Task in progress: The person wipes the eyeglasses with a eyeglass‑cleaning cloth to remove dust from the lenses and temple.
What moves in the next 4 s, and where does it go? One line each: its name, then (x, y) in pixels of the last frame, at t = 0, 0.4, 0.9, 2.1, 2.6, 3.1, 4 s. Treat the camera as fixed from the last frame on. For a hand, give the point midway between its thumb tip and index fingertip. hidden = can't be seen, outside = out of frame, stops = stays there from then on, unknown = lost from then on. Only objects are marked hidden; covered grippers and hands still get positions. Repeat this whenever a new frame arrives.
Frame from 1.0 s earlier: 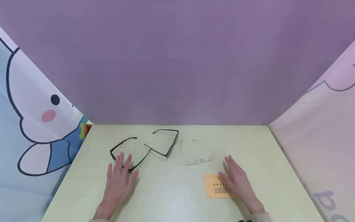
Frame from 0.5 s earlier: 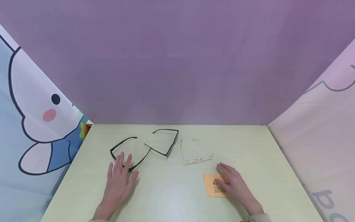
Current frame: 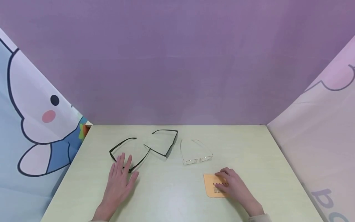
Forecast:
orange cleaning cloth: (216, 186) (216, 188) (215, 183) (219, 177) (218, 177) (217, 178) (208, 166)
black sunglasses with yellow mirrored lenses: (123, 158) (123, 158) (123, 158) (123, 158) (123, 159) (123, 156) (145, 149)
left hand: (132, 165) (134, 165) (135, 166) (134, 166) (130, 168) (125, 165) (137, 165)
right hand: (214, 181) (216, 183) (219, 176) (223, 170) (222, 171) (220, 171) (214, 167)

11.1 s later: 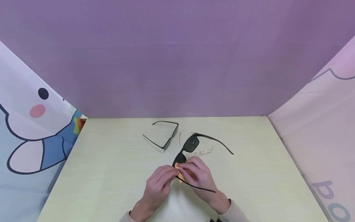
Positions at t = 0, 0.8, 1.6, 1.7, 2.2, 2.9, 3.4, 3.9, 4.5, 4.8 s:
orange cleaning cloth: (179, 171) (192, 152) (195, 151) (192, 150) (191, 154) (197, 150) (197, 150) (196, 151) (192, 156) (194, 156)
left hand: (176, 174) (179, 178) stops
right hand: (177, 168) (193, 150) (194, 149) (191, 152) (192, 152) (195, 147) (195, 148) (194, 149) (191, 154) (194, 155)

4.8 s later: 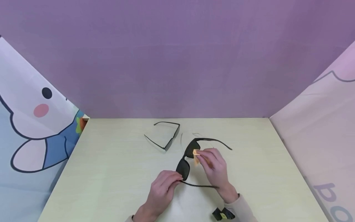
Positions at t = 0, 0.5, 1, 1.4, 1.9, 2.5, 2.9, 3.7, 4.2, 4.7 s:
orange cleaning cloth: (196, 157) (198, 158) (195, 161) (192, 162) (193, 158) (196, 155) (195, 156) (190, 164) (191, 164) (193, 162)
black sunglasses with yellow mirrored lenses: (187, 158) (188, 155) (186, 155) (191, 153) (192, 152) (191, 153) (190, 153) (195, 153) stops
left hand: (181, 180) (180, 174) (178, 169) (178, 166) stops
right hand: (196, 155) (200, 156) (196, 160) (192, 161) (192, 159) (193, 154) (193, 155) (190, 164) (191, 163) (192, 161)

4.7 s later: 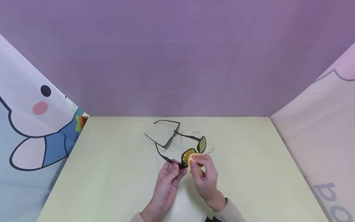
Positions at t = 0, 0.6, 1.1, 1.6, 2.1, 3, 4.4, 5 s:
orange cleaning cloth: (192, 162) (190, 164) (201, 156) (202, 156) (207, 152) (208, 153) (206, 157) (206, 158)
black sunglasses with yellow mirrored lenses: (192, 151) (192, 151) (190, 153) (192, 156) (192, 158) stops
left hand: (178, 163) (177, 163) (174, 163) (174, 166) (174, 167) stops
right hand: (192, 160) (189, 163) (201, 154) (203, 153) (207, 148) (208, 147) (207, 151) (208, 151)

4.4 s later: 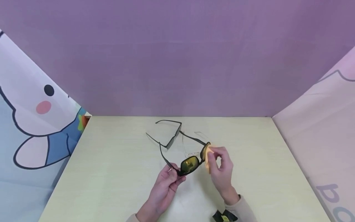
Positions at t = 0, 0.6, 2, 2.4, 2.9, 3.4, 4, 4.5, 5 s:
orange cleaning cloth: (208, 157) (208, 158) (200, 155) (191, 164) (189, 165) (186, 158) (185, 157) (190, 153) (192, 153)
black sunglasses with yellow mirrored lenses: (195, 159) (196, 159) (188, 170) (186, 167) (191, 171) stops
left hand: (176, 169) (177, 169) (188, 179) (185, 178) (187, 178) (189, 179) stops
right hand: (208, 151) (209, 151) (196, 154) (186, 167) (190, 166) (195, 159) (194, 159) (197, 156) (198, 156)

